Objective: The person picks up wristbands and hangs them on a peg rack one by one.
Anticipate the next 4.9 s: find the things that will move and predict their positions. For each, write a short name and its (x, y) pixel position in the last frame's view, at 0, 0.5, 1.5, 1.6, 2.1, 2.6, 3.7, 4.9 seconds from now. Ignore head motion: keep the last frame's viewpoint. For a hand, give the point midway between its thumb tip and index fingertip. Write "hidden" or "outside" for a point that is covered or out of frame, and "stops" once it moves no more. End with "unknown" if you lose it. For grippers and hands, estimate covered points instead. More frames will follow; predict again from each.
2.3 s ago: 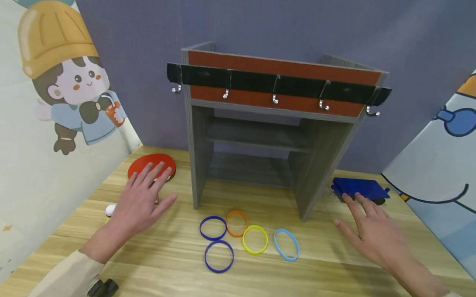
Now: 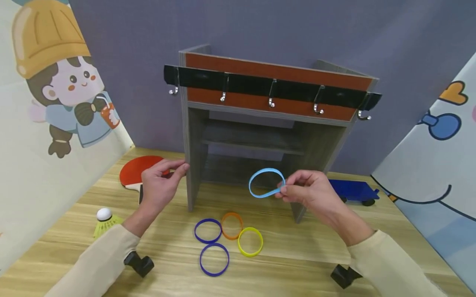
light blue wristband: (267, 183) (237, 154) (176, 111) (173, 109) (178, 110) (176, 108) (178, 110) (185, 107)
right hand: (286, 190) (257, 161) (198, 121) (195, 120) (199, 116) (197, 114) (194, 119) (228, 155)

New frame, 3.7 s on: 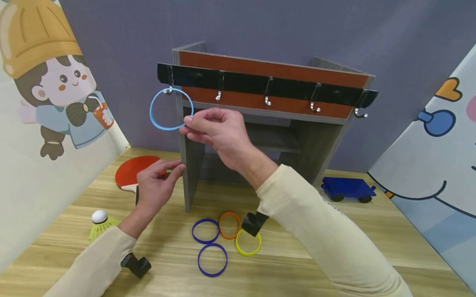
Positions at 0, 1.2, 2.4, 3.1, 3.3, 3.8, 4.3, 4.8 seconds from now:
light blue wristband: (171, 110) (181, 107) stops
yellow wristband: (248, 242) (248, 242) (248, 242) (254, 236) (254, 236) (259, 238) (269, 239) (277, 227)
right hand: (189, 118) (224, 155) (271, 239) (265, 236) (265, 235) (272, 237) (285, 241) (293, 229)

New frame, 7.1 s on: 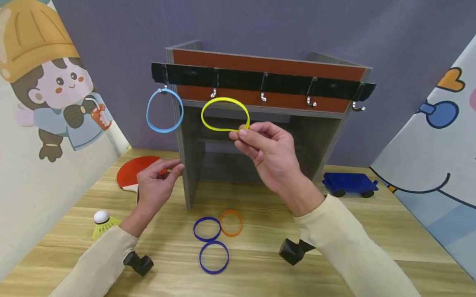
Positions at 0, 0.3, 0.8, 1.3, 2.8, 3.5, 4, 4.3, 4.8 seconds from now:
yellow wristband: (225, 115) (221, 105) (220, 107) (220, 113) (215, 113) stops
right hand: (247, 129) (241, 120) (239, 121) (237, 126) (245, 220) (243, 225) (241, 222) (241, 224) (245, 224)

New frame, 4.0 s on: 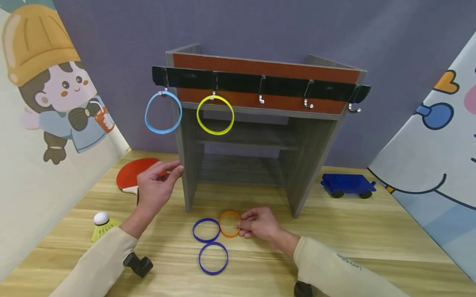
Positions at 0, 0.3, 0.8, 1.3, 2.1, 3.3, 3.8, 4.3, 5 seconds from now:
orange wristband: (230, 224) (229, 223) (231, 223) (239, 225) (246, 215) (265, 128) (263, 111) (260, 116) (257, 120)
right hand: (241, 223) (240, 224) (245, 225) (254, 229) (262, 221) (278, 142) (277, 126) (273, 130) (269, 138)

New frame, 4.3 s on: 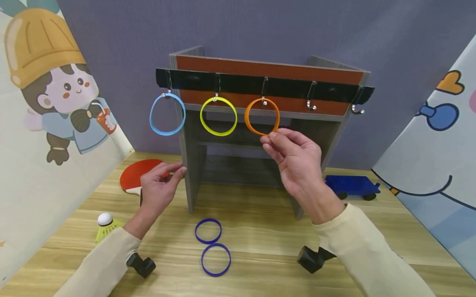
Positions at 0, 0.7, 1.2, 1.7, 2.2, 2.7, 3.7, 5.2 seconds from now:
right hand: (275, 131) (271, 139) (259, 185) (249, 235) (241, 261) (237, 267) (230, 259) (237, 261)

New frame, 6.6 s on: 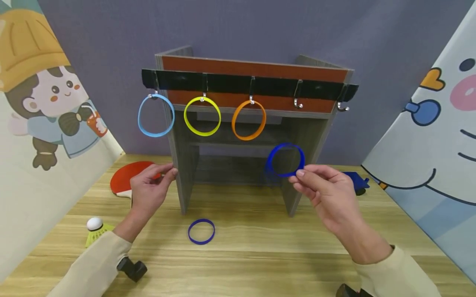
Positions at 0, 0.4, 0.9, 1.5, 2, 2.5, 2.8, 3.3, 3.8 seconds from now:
dark blue wristband: (286, 160) (300, 131) (302, 117) (298, 120) (295, 122) stops
right hand: (303, 172) (315, 145) (318, 130) (312, 132) (309, 140) (275, 193) (256, 226) (233, 253) (222, 242)

